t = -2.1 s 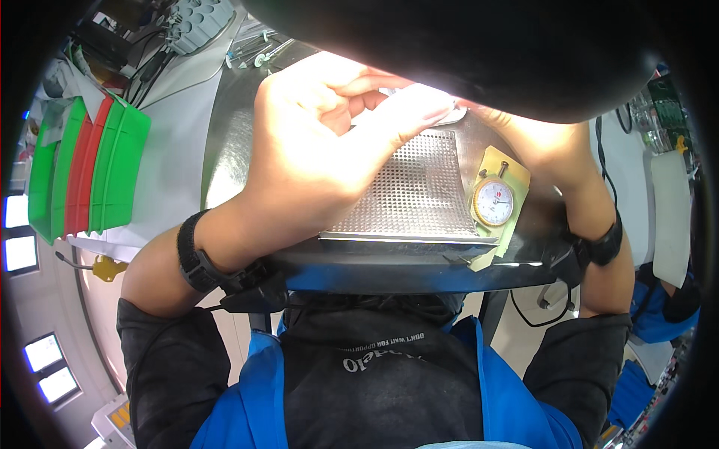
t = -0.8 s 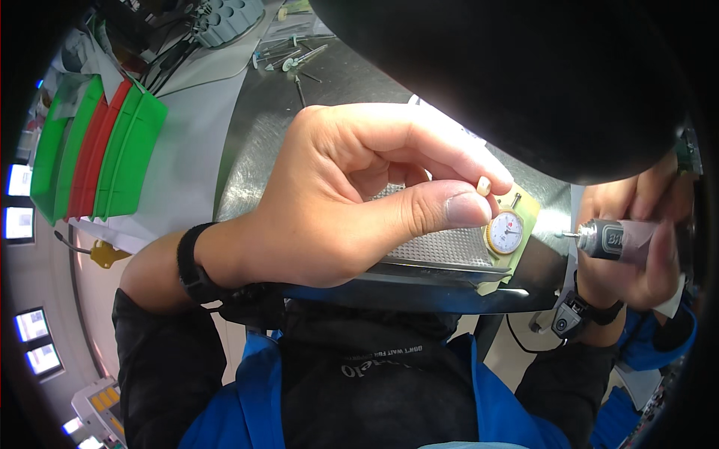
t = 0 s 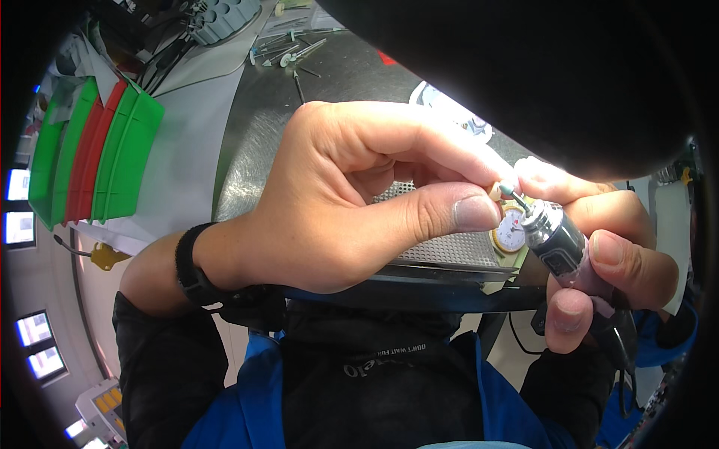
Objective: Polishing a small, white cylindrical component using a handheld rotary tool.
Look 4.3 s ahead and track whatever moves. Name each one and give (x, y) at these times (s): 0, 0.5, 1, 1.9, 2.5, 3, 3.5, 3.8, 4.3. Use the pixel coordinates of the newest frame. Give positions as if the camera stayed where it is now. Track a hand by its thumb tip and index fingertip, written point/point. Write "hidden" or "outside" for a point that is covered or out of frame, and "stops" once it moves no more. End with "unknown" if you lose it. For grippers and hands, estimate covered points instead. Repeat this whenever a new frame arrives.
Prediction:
right hand: (560, 332)/(607, 243) (562, 320)/(603, 240) (560, 319)/(600, 238) (557, 322)/(598, 243) (570, 313)/(614, 218) (567, 301)/(605, 216) (565, 301)/(600, 224) (559, 308)/(599, 231) (554, 329)/(606, 252)

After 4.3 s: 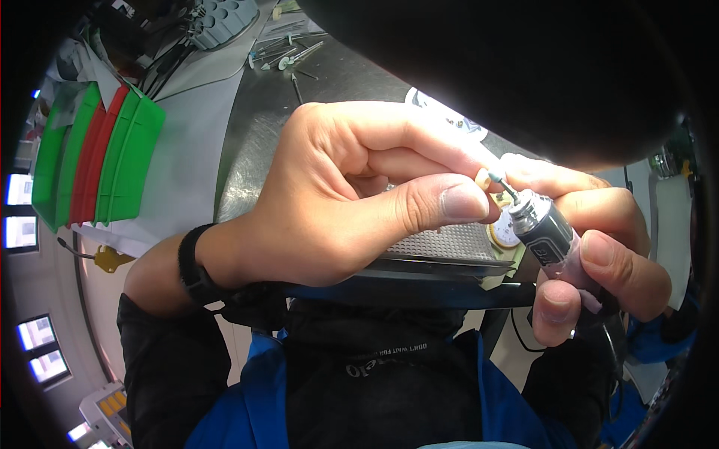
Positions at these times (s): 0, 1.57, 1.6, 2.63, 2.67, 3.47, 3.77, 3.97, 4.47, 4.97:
small ivory dental crown: (482, 178) hidden hidden hidden hidden (470, 166) (474, 178) (476, 179) (474, 178) (472, 176)
handheld rotary tool: (559, 251) (579, 189) (587, 190) (545, 208) (547, 212) (575, 249) (567, 247) (560, 246) (556, 245) (559, 240)
left hand: (466, 209)/(479, 171) (386, 93)/(375, 83) (382, 94)/(372, 83) (373, 126)/(382, 113) (382, 130)/(392, 116) (452, 189)/(472, 151) (455, 202)/(465, 162) (459, 203)/(467, 164) (453, 200)/(462, 163) (455, 206)/(465, 159)
right hand: (548, 318)/(594, 241) (549, 205)/(559, 124) (548, 200)/(560, 123) (515, 246)/(558, 180) (520, 257)/(563, 187) (546, 326)/(612, 221) (548, 325)/(606, 221) (555, 331)/(609, 223) (537, 333)/(595, 227) (551, 317)/(603, 227)

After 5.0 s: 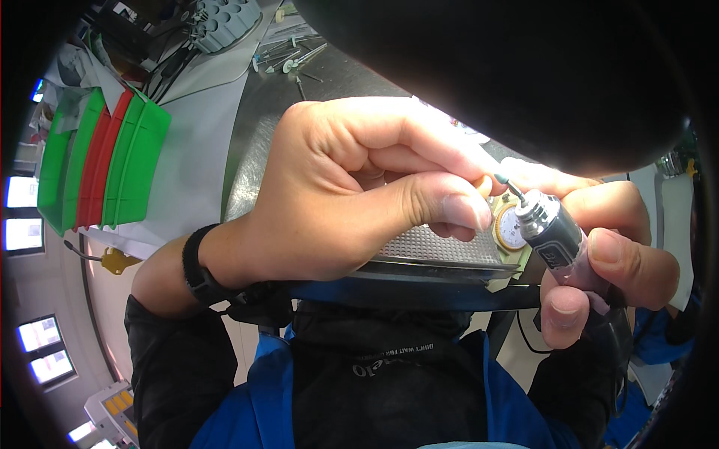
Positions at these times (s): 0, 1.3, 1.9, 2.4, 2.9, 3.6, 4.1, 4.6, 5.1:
small ivory dental crown: (483, 185) (480, 183) hidden hidden hidden hidden hidden hidden (452, 123)
handheld rotary tool: (567, 253) (560, 249) (593, 212) hidden hidden hidden hidden hidden hidden
left hand: (466, 216)/(477, 168) (468, 214)/(471, 164) (427, 117)/(446, 116) (442, 99)/(442, 92) (419, 100)/(398, 85) (426, 117)/(415, 100) (442, 122)/(439, 107) (414, 110)/(397, 89) (425, 126)/(424, 105)
right hand: (556, 327)/(611, 242) (538, 322)/(588, 235) (626, 283)/(616, 189) (622, 61)/(586, 38) (504, 116)/(496, 91) (493, 143)/(492, 125) (486, 127)/(485, 116) (480, 132)/(482, 118) (476, 139)/(475, 115)

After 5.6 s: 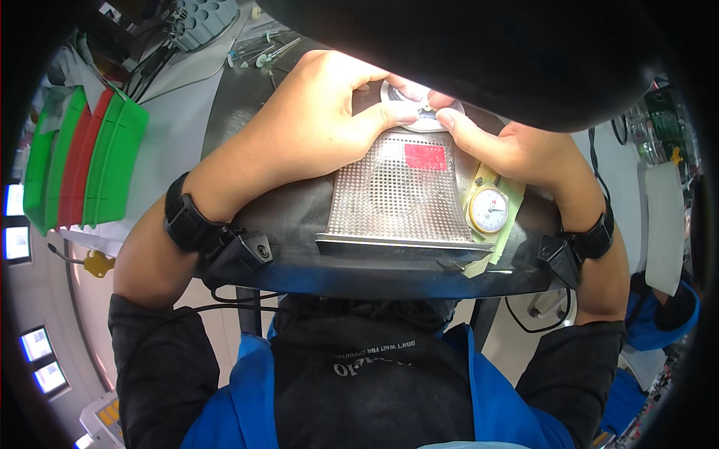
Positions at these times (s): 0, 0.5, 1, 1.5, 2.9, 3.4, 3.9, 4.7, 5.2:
small ivory dental crown: (426, 107) (434, 112) (444, 118) (445, 123) (447, 116) (449, 113) hidden hidden hidden
dental model on white base: (422, 109) (437, 119) (440, 127) (443, 130) (447, 126) (446, 123) (418, 98) (412, 106) (414, 111)
left hand: (406, 109)/(405, 89) (420, 142)/(431, 106) (432, 167)/(439, 97) (433, 170)/(437, 98) (437, 159)/(453, 110) (440, 152)/(451, 95) (413, 120)/(411, 87) (428, 130)/(419, 95) (439, 102)/(441, 75)
right hand: (452, 125)/(450, 100) (453, 151)/(468, 112) (455, 154)/(456, 110) (456, 157)/(461, 116) (461, 146)/(456, 95) (458, 147)/(455, 90) (463, 112)/(457, 87) (438, 103)/(419, 70) (449, 107)/(429, 76)

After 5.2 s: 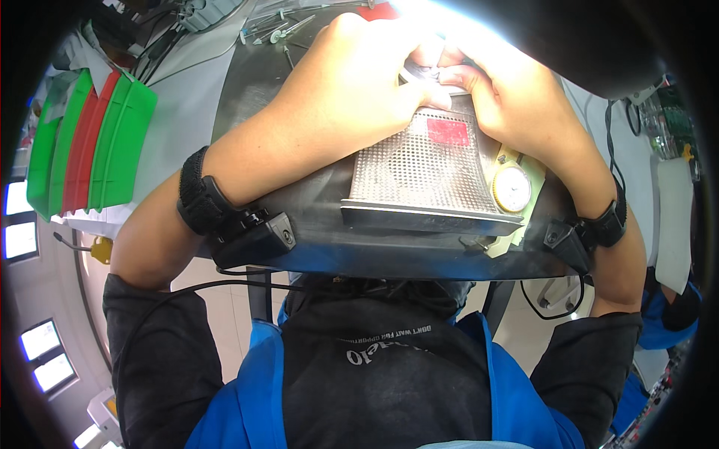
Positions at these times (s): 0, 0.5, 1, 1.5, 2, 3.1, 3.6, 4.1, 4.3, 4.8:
small ivory dental crown: hidden hidden hidden hidden hidden (485, 109) (500, 131) (489, 138) (498, 155) (495, 170)
handheld rotary tool: hidden hidden hidden hidden hidden hidden hidden (614, 247) (611, 237) (601, 237)
dental model on white base: (431, 79) (429, 78) (427, 69) (436, 75) (430, 49) hidden (434, 46) stops
left hand: (456, 72)/(457, 47) (469, 66)/(472, 42) (438, 93)/(426, 66) (439, 93)/(428, 63) (456, 77)/(447, 38) (470, 140)/(496, 104) (470, 166)/(504, 130) (467, 172)/(490, 127) (469, 179)/(495, 136) (464, 176)/(487, 149)
right hand: (466, 79)/(445, 47) (452, 76)/(425, 43) (464, 77)/(446, 52) (471, 72)/(452, 52) (494, 75)/(481, 58) (572, 62)/(564, 49) (594, 37)/(589, 25) (577, 338)/(645, 212) (578, 320)/(644, 202) (574, 319)/(641, 190)

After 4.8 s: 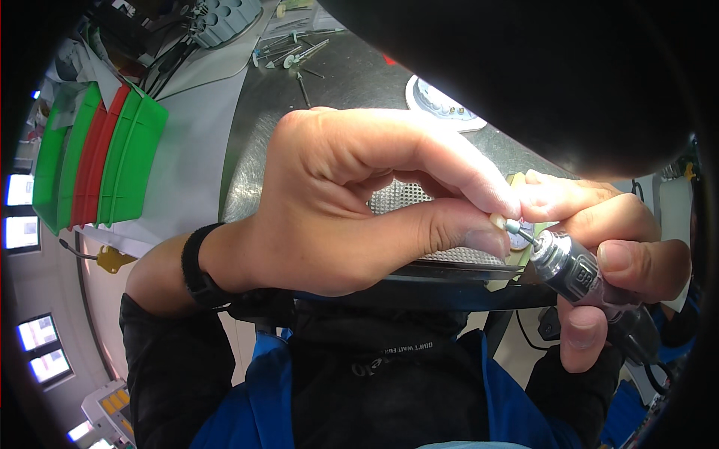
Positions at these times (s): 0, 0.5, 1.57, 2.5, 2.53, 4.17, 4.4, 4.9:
small ivory dental crown: (498, 221) (494, 220) (492, 221) (494, 185) (496, 180) (495, 225) stops
handheld rotary tool: (589, 284) (584, 282) (590, 289) (576, 293) (576, 291) (584, 283) stops
left hand: (469, 225)/(491, 203) (466, 231)/(487, 203) (468, 232)/(492, 196) (471, 207)/(509, 165) (472, 207)/(507, 167) (479, 255)/(486, 198) (480, 260)/(491, 192) (474, 274)/(491, 179)
right hand: (561, 352)/(627, 247) (552, 359)/(611, 253) (571, 363)/(620, 269) (557, 347)/(605, 273) (557, 347)/(605, 271) (560, 350)/(626, 251) (558, 346)/(622, 253) (558, 358)/(637, 258)

